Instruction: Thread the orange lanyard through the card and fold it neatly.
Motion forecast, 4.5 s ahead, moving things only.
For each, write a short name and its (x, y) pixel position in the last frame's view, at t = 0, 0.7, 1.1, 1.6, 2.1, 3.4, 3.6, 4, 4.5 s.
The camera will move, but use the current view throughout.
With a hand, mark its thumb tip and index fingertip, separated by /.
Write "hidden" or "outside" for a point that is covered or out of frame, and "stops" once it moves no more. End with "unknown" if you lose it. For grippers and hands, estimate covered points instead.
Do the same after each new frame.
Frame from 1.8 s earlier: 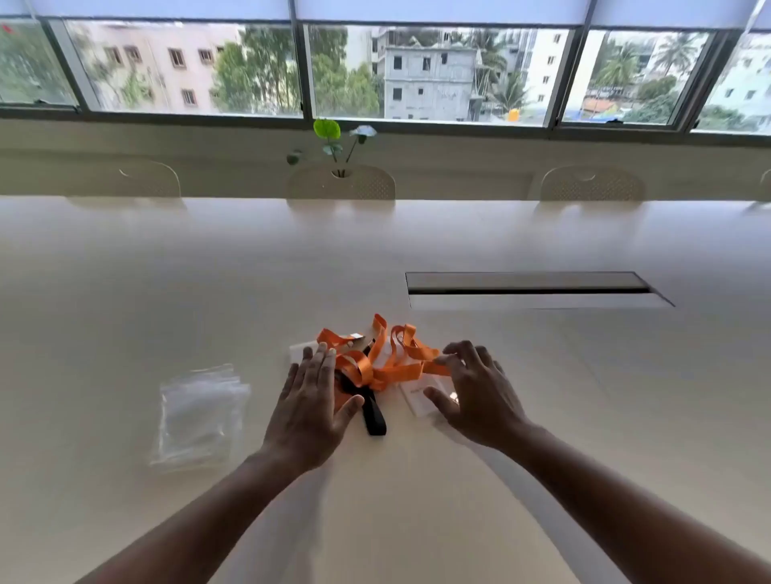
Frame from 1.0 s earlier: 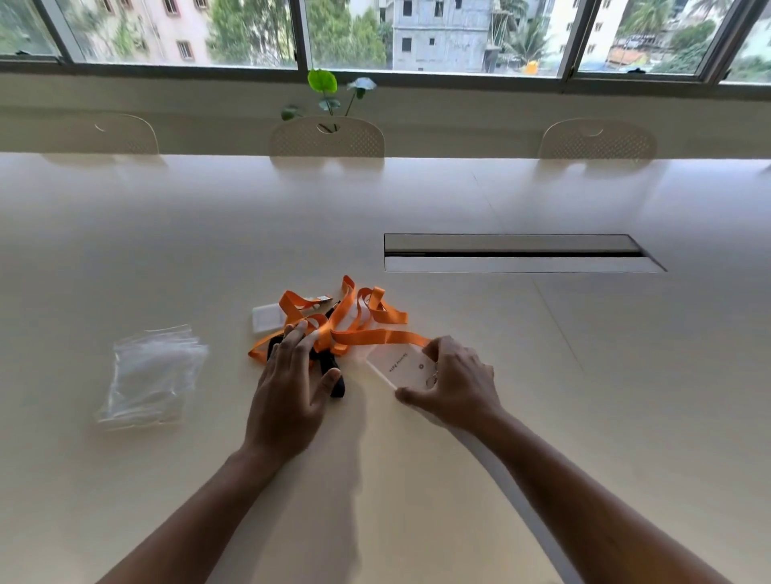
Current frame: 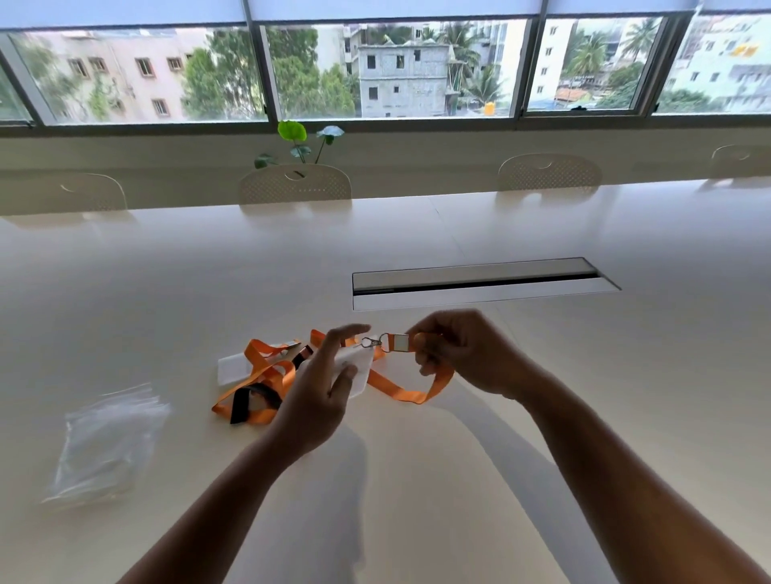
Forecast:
card holder with orange lanyard: (354, 366) (266, 333) (351, 366) (375, 385) (388, 355) (358, 347) (370, 347) (378, 353) (343, 317)
left hand: (355, 366)/(370, 329) (253, 321)/(249, 288) (344, 353)/(341, 323) (365, 369)/(360, 337) (371, 334)/(383, 330) (337, 321)/(330, 311) (345, 328)/(350, 321) (381, 329)/(411, 312) (292, 273)/(345, 263)
right hand: (419, 341)/(410, 341) (489, 308)/(497, 325) (430, 333)/(430, 323) (366, 356)/(377, 361) (376, 363)/(371, 380) (383, 374)/(374, 385) (391, 361)/(379, 378) (393, 334)/(376, 348) (372, 352)/(356, 374)

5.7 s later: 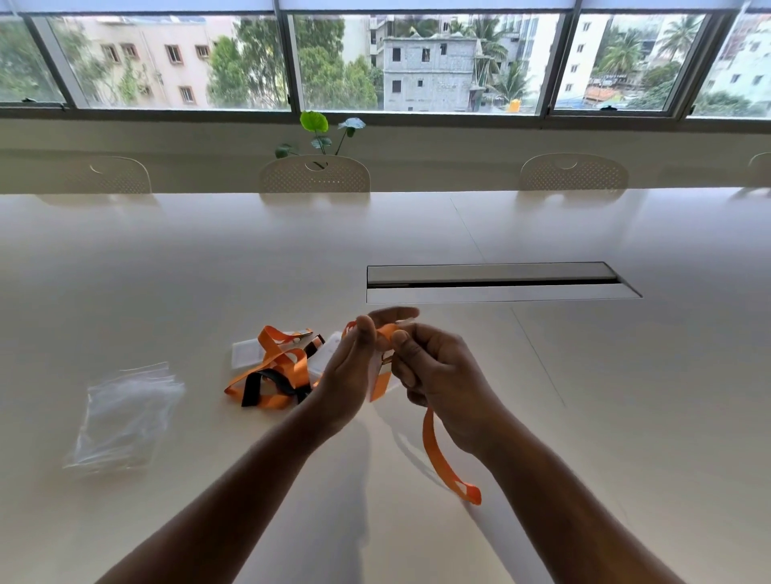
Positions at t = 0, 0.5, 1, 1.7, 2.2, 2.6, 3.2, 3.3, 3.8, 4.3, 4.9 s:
card holder with orange lanyard: (384, 358) (369, 323) (370, 339) (362, 333) (389, 342) (380, 345) (361, 345) (360, 346) (362, 356) (383, 372) (413, 437)
left hand: (378, 319)/(409, 310) (325, 275)/(380, 271) (364, 303)/(352, 298) (350, 303)/(341, 291) (386, 313)/(407, 311) (347, 297)/(390, 283) (369, 313)/(353, 300) (369, 319)/(352, 302) (362, 324)/(348, 311) (362, 339)/(370, 349) (396, 439)/(399, 414)
right hand: (399, 333)/(384, 354) (388, 349)/(379, 379) (387, 362)/(384, 397) (383, 357)/(373, 381) (407, 332)/(390, 353) (395, 340)/(388, 376) (381, 373)/(385, 421) (382, 376)/(379, 417) (386, 384)/(375, 372) (404, 389)/(409, 372) (437, 429)/(452, 426)

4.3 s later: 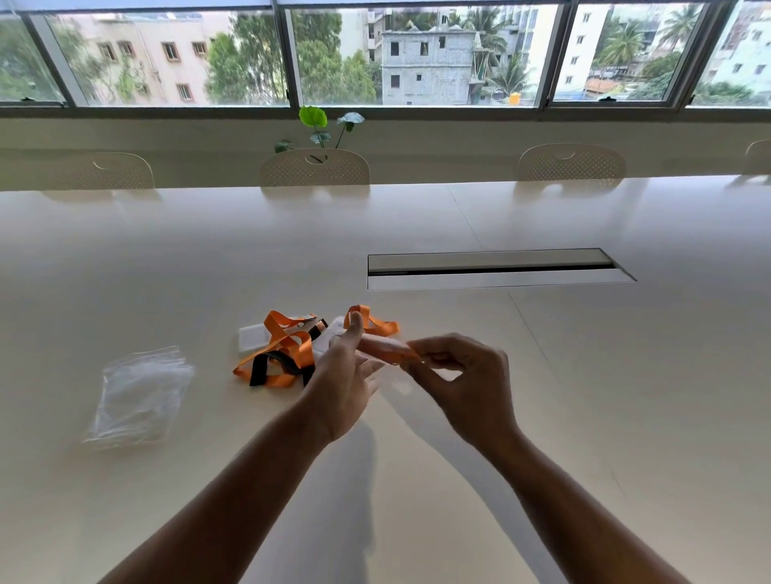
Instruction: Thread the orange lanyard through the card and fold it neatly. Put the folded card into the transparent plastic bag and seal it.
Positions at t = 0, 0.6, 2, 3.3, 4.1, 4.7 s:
card holder with orange lanyard: (384, 350) (413, 413) (427, 408) stops
transparent zip bag: hidden hidden hidden (189, 398) (299, 381) (344, 374)
stack of transparent plastic bags: (140, 396) (140, 396) (130, 395) (121, 392) (131, 402) (131, 402)
left hand: (364, 317)/(372, 328) (397, 412)/(400, 390) (132, 397)/(129, 374) (96, 401)/(105, 389) (304, 372)/(300, 379) (347, 366)/(342, 354)
right hand: (404, 360)/(408, 344) (436, 402)/(451, 399) (232, 381)/(224, 375) (192, 396)/(213, 377) (301, 388)/(312, 377) (348, 377)/(357, 359)

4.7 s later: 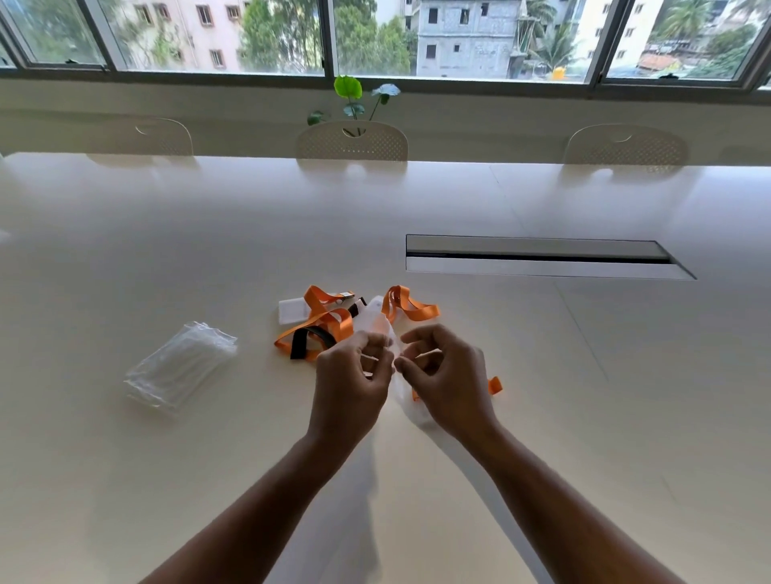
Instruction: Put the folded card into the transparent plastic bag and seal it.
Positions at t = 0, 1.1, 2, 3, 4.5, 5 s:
card holder with orange lanyard: (488, 391) (488, 391) (488, 391) (488, 391) (449, 370) (448, 376)
transparent zip bag: (388, 355) (356, 339) (360, 354) (357, 433) stops
left hand: (394, 348)/(388, 336) (330, 319)/(336, 322) (388, 402)/(381, 291) (425, 375)/(403, 335) (436, 365)/(435, 354) (422, 398)/(401, 350)
right hand: (393, 359)/(403, 342) (377, 370)/(387, 309) (375, 385)/(371, 315) (502, 367)/(505, 375) (498, 362)/(489, 355) (495, 365)/(494, 351)

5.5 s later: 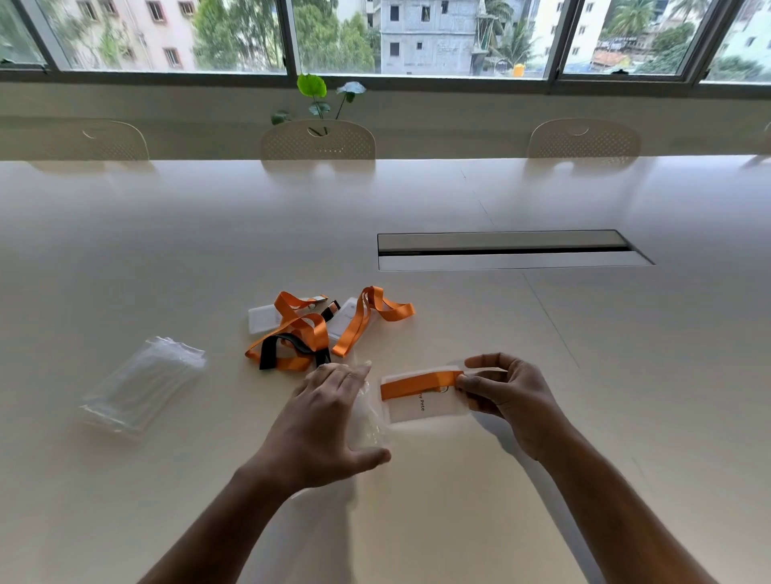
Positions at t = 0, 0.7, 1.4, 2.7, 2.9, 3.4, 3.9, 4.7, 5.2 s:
card holder with orange lanyard: (422, 394) (410, 383) (380, 365) (368, 407) (373, 412) (365, 423) (357, 410) (364, 402) (361, 408)
transparent zip bag: (361, 419) (395, 387) (379, 366) (377, 410) (384, 416) (379, 421) (367, 411) stops
left hand: (394, 450)/(370, 355) (440, 422)/(424, 324) (356, 353)/(362, 343) (407, 378)/(407, 359) (417, 378)/(411, 378) (408, 381)/(403, 382) (368, 353)/(373, 353) (363, 353)/(365, 347) (356, 355)/(359, 348)
right hand: (461, 377)/(466, 364) (432, 374)/(438, 354) (434, 360)/(445, 342) (409, 387)/(405, 377) (414, 391)/(420, 383) (411, 389)/(426, 373) (407, 377)/(405, 381) (419, 363)/(417, 371) (424, 367)/(421, 373)

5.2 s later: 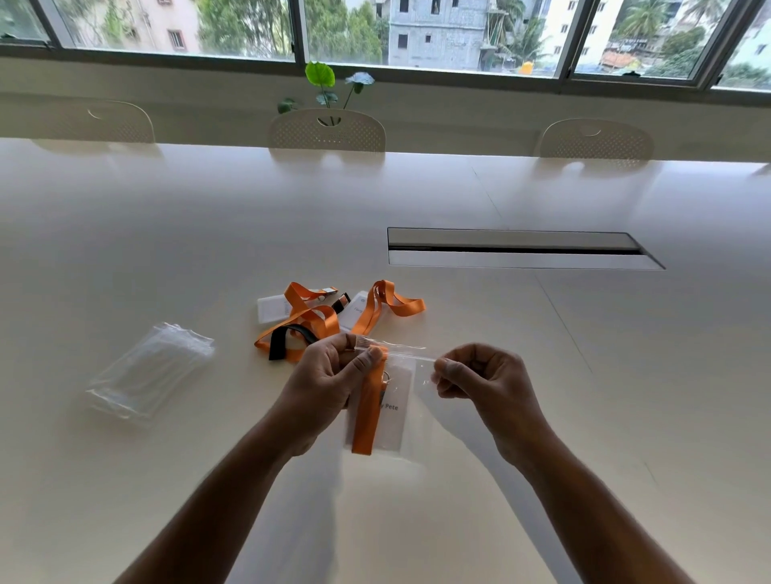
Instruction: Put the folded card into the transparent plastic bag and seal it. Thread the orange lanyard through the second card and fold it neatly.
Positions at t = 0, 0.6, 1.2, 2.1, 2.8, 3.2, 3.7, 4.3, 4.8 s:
card holder with orange lanyard: (379, 403) (388, 405) (391, 409) (265, 388) (60, 372) (44, 374) (39, 381) stops
transparent zip bag: (388, 402) (394, 403) (395, 406) (274, 385) (72, 368) (57, 374) (47, 379) stops
card holder with orange lanyard: (367, 308) (367, 308) (367, 308) (367, 308) (367, 308) (367, 308) (367, 308) (360, 316) (393, 327)
left hand: (374, 349)/(375, 342) (380, 352)/(382, 342) (390, 367)/(385, 350) (218, 349)/(229, 343) (42, 363)/(40, 347) (24, 375)/(17, 359) (119, 352)/(117, 330) (301, 356)/(284, 315) (301, 355)/(287, 316)
right hand: (440, 364)/(437, 369) (428, 359)/(428, 365) (426, 354)/(425, 365) (282, 377)/(292, 362) (92, 376)/(112, 350) (87, 386)/(90, 373) (147, 360)/(152, 353) (357, 323)/(344, 300) (387, 347)/(378, 296)

